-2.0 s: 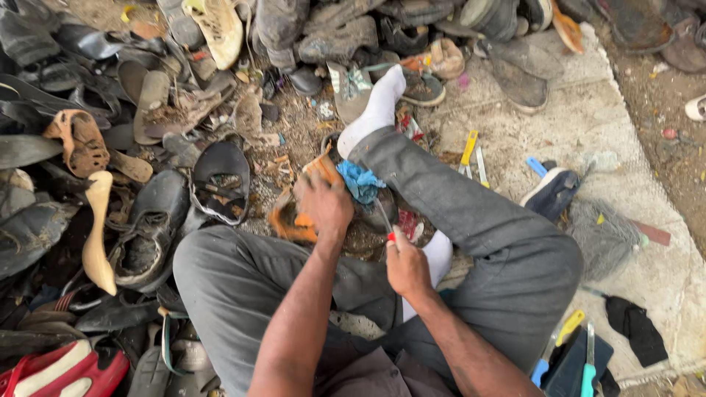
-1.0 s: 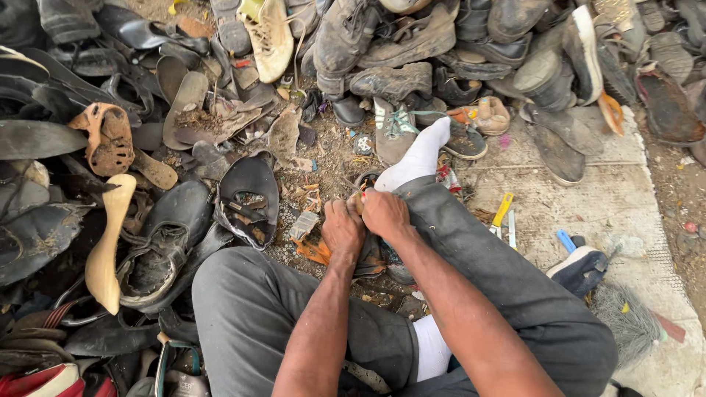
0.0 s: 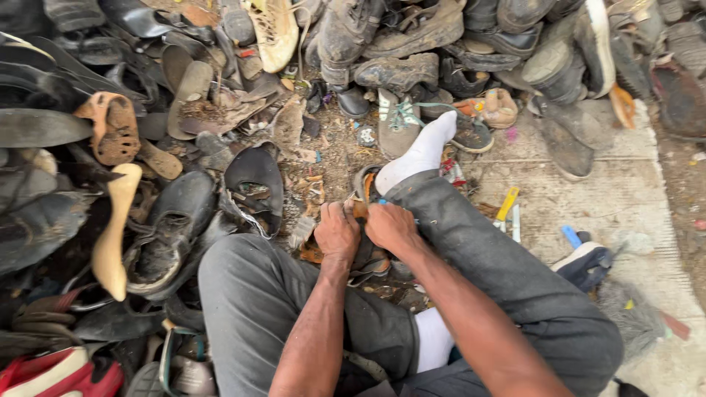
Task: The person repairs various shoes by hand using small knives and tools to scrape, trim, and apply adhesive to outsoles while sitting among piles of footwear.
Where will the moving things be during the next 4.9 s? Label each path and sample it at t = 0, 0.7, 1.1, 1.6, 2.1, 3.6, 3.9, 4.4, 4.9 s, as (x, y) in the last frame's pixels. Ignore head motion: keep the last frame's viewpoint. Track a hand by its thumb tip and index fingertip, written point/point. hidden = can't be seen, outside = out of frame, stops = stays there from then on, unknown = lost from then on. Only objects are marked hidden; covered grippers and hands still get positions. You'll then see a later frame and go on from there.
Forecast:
red-handled knife: (366, 206) hidden hidden (439, 283) (477, 267) (384, 252) (383, 252) (403, 262) (406, 273)
grey shoe sole with orange lining: (375, 204) (388, 217) (388, 217) (388, 217) (392, 222) (348, 207) (346, 209) (355, 209) (355, 206)
left hand: (350, 201)/(342, 207) (336, 208)/(329, 218) (307, 203)/(302, 215) (161, 153)/(167, 166) (463, 265)/(447, 251) (377, 234)/(365, 248) (372, 231)/(365, 244) (380, 228)/(377, 240) (381, 228)/(381, 233)
right hand: (376, 221)/(378, 222) (395, 257)/(401, 257) (402, 283)/(403, 261) (443, 302)/(449, 285) (472, 282)/(472, 268) (388, 264)/(392, 266) (385, 263)/(388, 265) (401, 271)/(406, 269) (404, 285)/(403, 290)

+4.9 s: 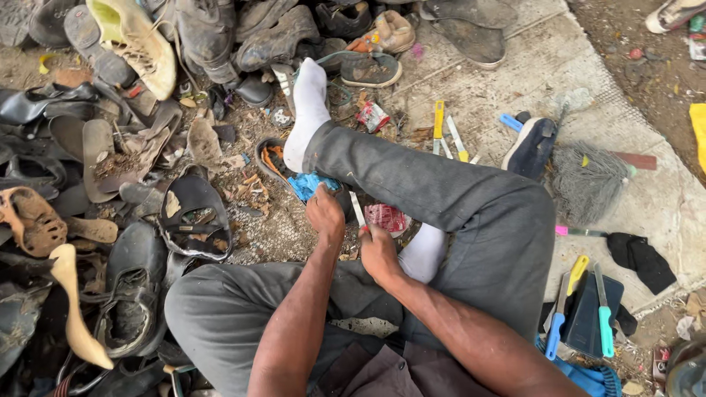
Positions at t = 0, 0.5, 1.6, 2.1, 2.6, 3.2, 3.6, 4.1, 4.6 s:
red-handled knife: (360, 217) (372, 220) (348, 200) (368, 214) (360, 220) (339, 228) (349, 209) (355, 208) (338, 212)
left hand: (323, 188)/(329, 192) (334, 183)/(344, 190) (318, 184)/(328, 202) (347, 180)/(336, 202) (306, 204)/(308, 221) (302, 201)/(303, 212) (313, 194)/(312, 215) stops
right hand: (362, 228)/(365, 233) (370, 236)/(373, 240) (352, 212)/(354, 216) (370, 227)/(374, 228) (362, 239)/(357, 244) (346, 238)/(351, 240) (353, 215)/(360, 219) (363, 215)/(363, 223) (347, 219)/(351, 221)

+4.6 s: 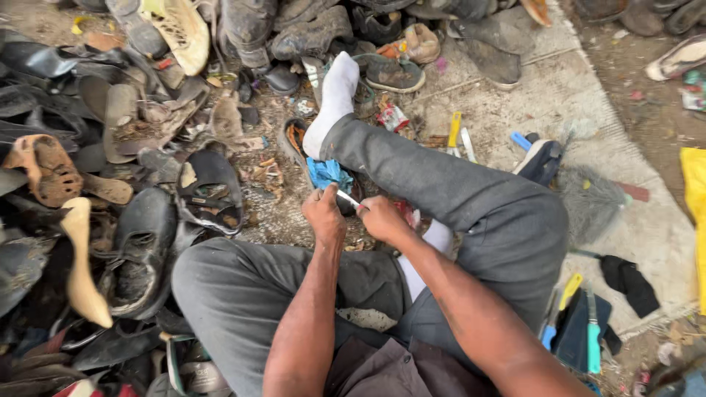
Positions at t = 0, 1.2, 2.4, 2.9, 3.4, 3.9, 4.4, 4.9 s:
red-handled knife: (353, 203) (361, 207) (361, 224) (316, 182) (315, 185) (311, 187) (320, 182) (341, 189)
grey shoe sole with orange lining: (321, 168) (318, 168) (334, 186) (314, 151) (314, 148) (307, 146) (300, 139) (310, 159)
dark shoe toe scrap: hidden (323, 210) hidden (320, 196) (315, 195) (310, 196) (313, 193) (317, 205)
left hand: (332, 183)/(327, 203) (315, 190)/(315, 206) (337, 199)/(326, 206) (322, 191)/(314, 205) (317, 191)/(316, 205) (312, 187)/(318, 197) (302, 191)/(316, 203) (304, 194)/(314, 206)
right hand: (361, 210)/(364, 214) (360, 220)/(362, 223) (371, 235)/(372, 240) (328, 182)/(320, 181) (325, 185)/(319, 183) (325, 185)/(321, 184) (330, 186)/(317, 183) (350, 186)/(344, 190)

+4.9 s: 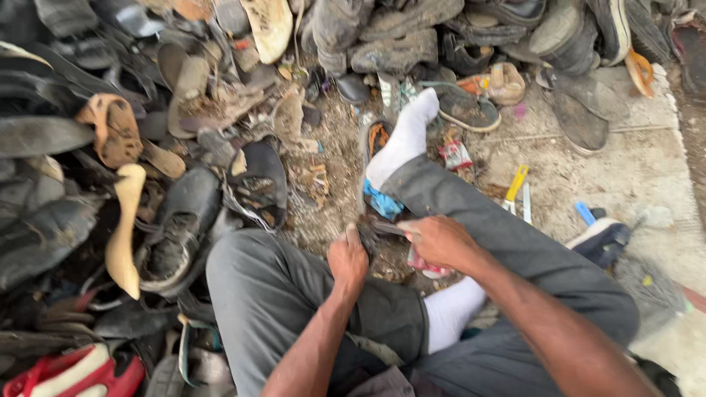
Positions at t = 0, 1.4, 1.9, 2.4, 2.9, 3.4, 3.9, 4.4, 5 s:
red-handled knife: (394, 229) (438, 233) (429, 243) (434, 239) (442, 231) (428, 233) (425, 224) (441, 221) (469, 251)
grey shoe sole with orange lining: (381, 185) (381, 185) (381, 185) (381, 185) (381, 185) (371, 197) (271, 153) (322, 147) (435, 250)
crumpled blue plastic: (383, 202) (383, 202) (383, 202) (363, 202) (243, 113) (198, 90) stops
dark shoe toe scrap: (365, 238) (328, 233) (322, 230) (316, 226) (316, 226) (316, 226) (316, 226) (316, 226) (339, 239)
left hand: (353, 221)/(357, 233) (314, 207)/(314, 207) (367, 222)/(350, 225) (348, 220)/(339, 209) (250, 140)/(246, 146) (357, 180)/(336, 182) (253, 140)/(253, 120) (301, 164)/(296, 145) (378, 207)/(359, 218)
right hand: (405, 230)/(396, 230) (442, 245)/(440, 228) (435, 257)/(435, 240) (441, 253)/(442, 235) (450, 246)/(449, 231) (435, 246)/(435, 231) (434, 239)/(433, 225) (431, 236)/(436, 237) (441, 266)/(452, 271)

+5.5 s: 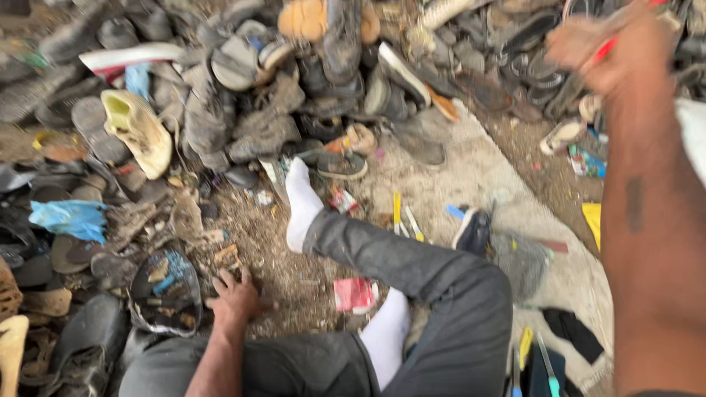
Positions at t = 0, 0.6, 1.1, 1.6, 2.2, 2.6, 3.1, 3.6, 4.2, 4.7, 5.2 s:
red-handled knife: (609, 46) (357, 266) (354, 262) (350, 260) (338, 255) (306, 153) (323, 120) (248, 292) (315, 279) (317, 282) (291, 261)
small grey sneaker with white sole: (336, 164) (336, 164) (336, 164) (336, 164) (336, 164) (336, 164) (319, 135) (268, 285) (282, 279) (278, 262) (272, 259)
left hand: (275, 299)/(244, 263) (250, 289)/(249, 280) (183, 269)/(195, 251) (157, 220)/(158, 230) (262, 259)/(251, 251) (269, 251)/(259, 241) (270, 243)/(261, 240) (193, 242)/(194, 243) (263, 282)/(259, 274) (281, 270)/(273, 270) (283, 267)/(275, 264)
right hand: (462, 112)/(464, 125) (345, 268)/(347, 284) (343, 267)/(348, 283) (340, 267)/(349, 281) (335, 263)/(343, 272) (309, 169)/(316, 171) (317, 141)/(327, 136) (253, 293)/(266, 292) (323, 287)/(318, 286) (321, 291)/(323, 283) (295, 271)/(297, 266)

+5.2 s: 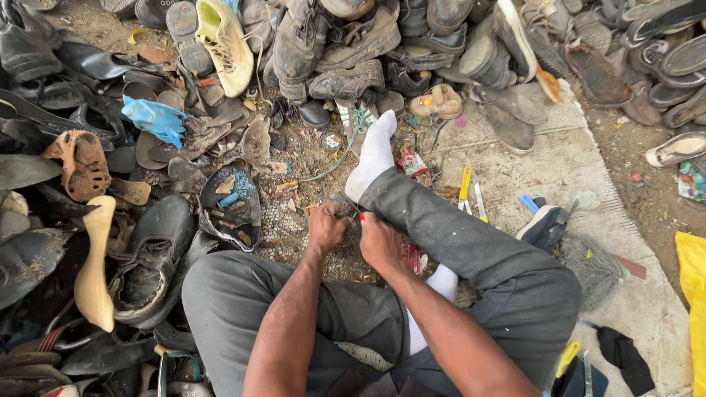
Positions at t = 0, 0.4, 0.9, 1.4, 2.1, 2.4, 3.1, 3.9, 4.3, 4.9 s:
red-handled knife: (361, 215) (361, 223) (371, 227) (360, 225) (355, 256) (357, 241) (364, 245) (377, 243) (381, 249) (382, 234)
small grey sneaker with white sole: (340, 210) (338, 209) (338, 203) (337, 202) (338, 211) (347, 215) (356, 223) (370, 220) (377, 224) (354, 219)
left hand: (350, 219)/(343, 214) (346, 218)/(342, 215) (344, 219)/(339, 218) (342, 218)/(341, 215) (347, 214)/(338, 215) (355, 208)/(351, 215) (353, 205)/(350, 209) (352, 197)/(353, 197) (370, 230)/(383, 216) (369, 224)/(359, 220)
right hand: (364, 225)/(366, 221) (365, 233)/(367, 227) (376, 238)/(378, 236) (365, 235)/(361, 238) (355, 254)/(357, 258) (360, 253)/(361, 255) (367, 267)/(366, 261) (373, 258)/(373, 258) (381, 258)/(383, 253) (382, 237)/(385, 241)

